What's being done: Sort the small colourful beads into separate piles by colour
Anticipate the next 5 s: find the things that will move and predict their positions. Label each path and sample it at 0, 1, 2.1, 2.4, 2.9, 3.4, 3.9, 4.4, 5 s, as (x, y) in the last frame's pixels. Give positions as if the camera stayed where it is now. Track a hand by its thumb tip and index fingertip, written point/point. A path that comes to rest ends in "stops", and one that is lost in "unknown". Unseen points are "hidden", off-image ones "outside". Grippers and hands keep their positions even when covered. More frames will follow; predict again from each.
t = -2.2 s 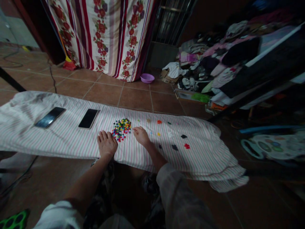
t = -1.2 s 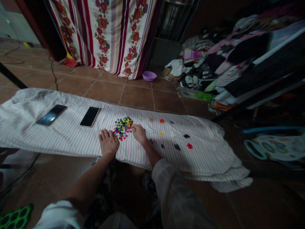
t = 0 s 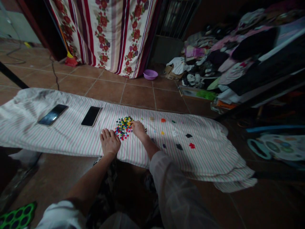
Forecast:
black bead: hidden (131, 122) (134, 125) (151, 124) (186, 133) (194, 137) (190, 135) (191, 136) hidden
right hand: (133, 125)/(130, 124) (132, 126)/(130, 124) (134, 127)/(135, 125) (152, 126)/(151, 124) (187, 136)/(185, 132) (195, 141)/(193, 136) (193, 140)/(189, 134) (193, 138)/(190, 134) (177, 128)/(174, 124)

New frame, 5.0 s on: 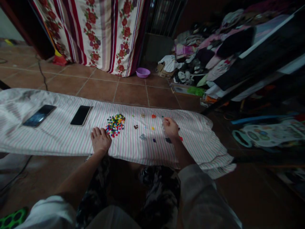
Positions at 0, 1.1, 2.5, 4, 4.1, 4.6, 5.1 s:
dark grey bead: hidden (122, 122) (155, 149) (174, 142) (175, 141) (171, 139) (168, 140)
left hand: (107, 135)/(104, 131) (106, 134)/(102, 129) (108, 153)/(104, 146) (109, 154)/(106, 142) stops
right hand: (165, 122)/(163, 119) (125, 125)/(123, 124) (156, 148)/(157, 146) unknown

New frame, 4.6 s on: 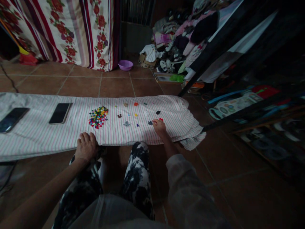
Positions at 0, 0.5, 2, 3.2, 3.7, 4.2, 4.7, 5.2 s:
light blue bead: hidden hidden hidden (98, 120) (103, 118) (127, 112) stops
right hand: (155, 124)/(152, 122) (151, 124)/(150, 120) (108, 123)/(105, 123) (101, 124)/(98, 125) (104, 121)/(101, 120) (130, 114)/(127, 113) (128, 115)/(126, 114) (126, 115)/(125, 115)

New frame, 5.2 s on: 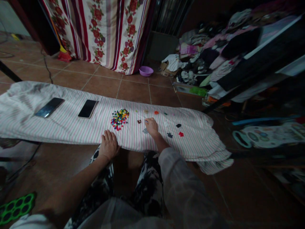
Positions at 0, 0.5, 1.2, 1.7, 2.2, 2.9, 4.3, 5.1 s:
pink bead: hidden hidden hidden hidden hidden (118, 123) (177, 115) (175, 114)
right hand: (146, 122)/(144, 121) (146, 122)/(144, 121) (128, 125)/(125, 125) (120, 127)/(117, 128) (120, 127)/(118, 128) (119, 125)/(117, 125) (177, 116)/(174, 114) (177, 116)/(173, 114)

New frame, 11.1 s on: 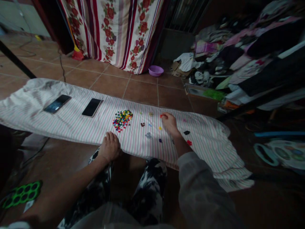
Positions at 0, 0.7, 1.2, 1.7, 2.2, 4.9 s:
pink bead: hidden hidden hidden (127, 121) (129, 119) (182, 118)
right hand: (164, 117)/(161, 114) (128, 124)/(125, 123) (129, 124)/(126, 122) (128, 124)/(125, 123) (129, 122)/(128, 120) (181, 120)/(181, 117)

